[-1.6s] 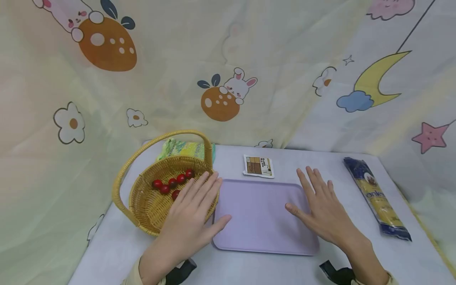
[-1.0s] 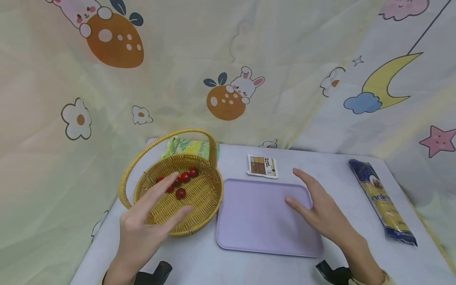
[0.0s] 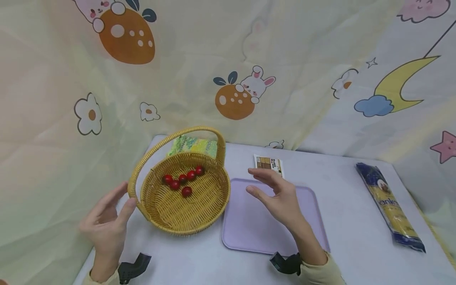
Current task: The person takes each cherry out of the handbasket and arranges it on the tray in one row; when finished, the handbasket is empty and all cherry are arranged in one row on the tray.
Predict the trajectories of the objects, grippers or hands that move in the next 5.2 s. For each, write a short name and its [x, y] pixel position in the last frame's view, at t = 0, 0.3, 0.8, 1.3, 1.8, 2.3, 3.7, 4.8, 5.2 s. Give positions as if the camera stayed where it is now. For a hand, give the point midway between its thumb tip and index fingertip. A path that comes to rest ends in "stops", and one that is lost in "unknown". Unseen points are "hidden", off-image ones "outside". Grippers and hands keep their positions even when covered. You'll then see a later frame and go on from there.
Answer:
dark red cherry: [187, 192] [187, 192] [187, 192] [187, 192] [187, 192] [187, 192] [185, 190] [241, 200] [240, 209]
left hand: [130, 192] [138, 196] stops
right hand: [252, 183] [234, 180] [199, 172] [182, 172] [177, 164] [181, 184] [180, 188] [242, 203] [240, 211]

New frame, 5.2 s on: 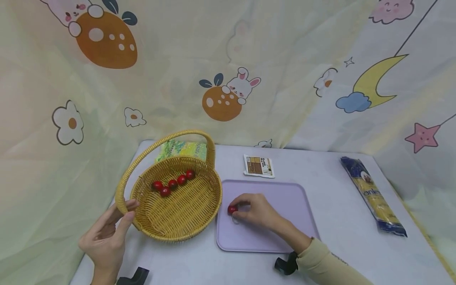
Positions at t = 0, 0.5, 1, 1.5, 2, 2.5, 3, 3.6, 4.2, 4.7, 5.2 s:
red cherry: [165, 192] [165, 192] [165, 192] [165, 192] [165, 192] [165, 192] [164, 191] [164, 190] [167, 180] [214, 181] [248, 203]
right hand: [233, 212] [223, 187] [183, 170] [162, 156] [156, 159] [155, 188] [160, 194] [160, 195] [166, 181] [214, 183] [249, 205]

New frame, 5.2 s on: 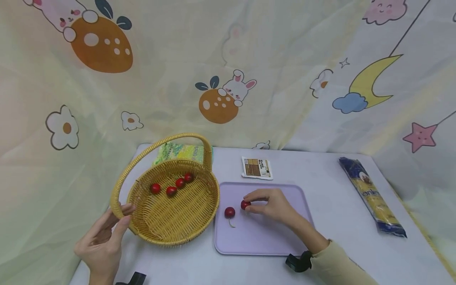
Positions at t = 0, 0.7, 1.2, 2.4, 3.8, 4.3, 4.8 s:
red cherry: [172, 191] [172, 191] [172, 191] [172, 191] [167, 187] [209, 179] [254, 204]
right hand: [247, 207] [244, 216] [233, 200] [160, 178] [162, 188] [207, 181] [253, 206]

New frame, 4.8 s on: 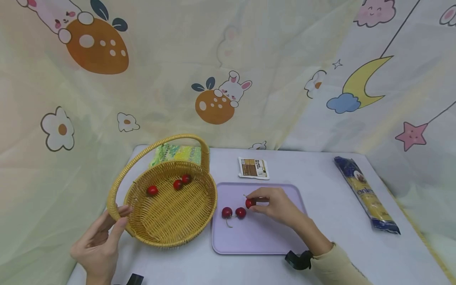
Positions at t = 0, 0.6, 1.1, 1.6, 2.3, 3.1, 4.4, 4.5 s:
red cherry: [251, 203] [255, 212] stops
right hand: [250, 206] [253, 214] [232, 192] [180, 173] [166, 172] [175, 187] stops

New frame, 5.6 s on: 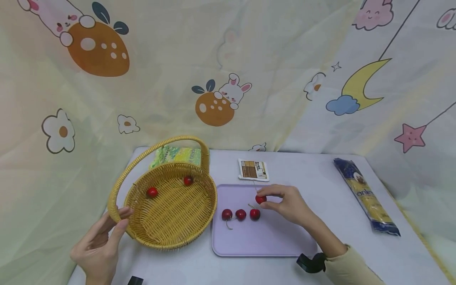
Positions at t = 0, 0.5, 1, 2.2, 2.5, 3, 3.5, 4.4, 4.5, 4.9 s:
red cherry: [261, 199] [268, 214] stops
red cherry: [188, 180] [188, 180] [188, 180] [188, 180] [188, 180] [183, 181] [180, 182] [177, 185] [178, 185] [201, 188]
right hand: [260, 203] [267, 218] [267, 212] [166, 164] [160, 155] [170, 177] [179, 187] [173, 189] [174, 189] [197, 190]

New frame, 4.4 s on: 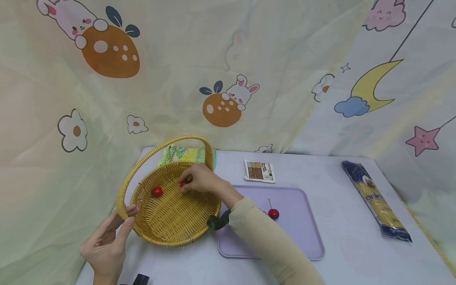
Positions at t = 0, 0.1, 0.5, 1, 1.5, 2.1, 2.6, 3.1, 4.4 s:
red cherry: [184, 184] [185, 185] [208, 188] [278, 197] [289, 211] [286, 214] stops
right hand: [179, 188] [181, 188] [204, 190] [274, 200] [288, 214] [284, 217] [251, 189] [167, 164] [151, 191]

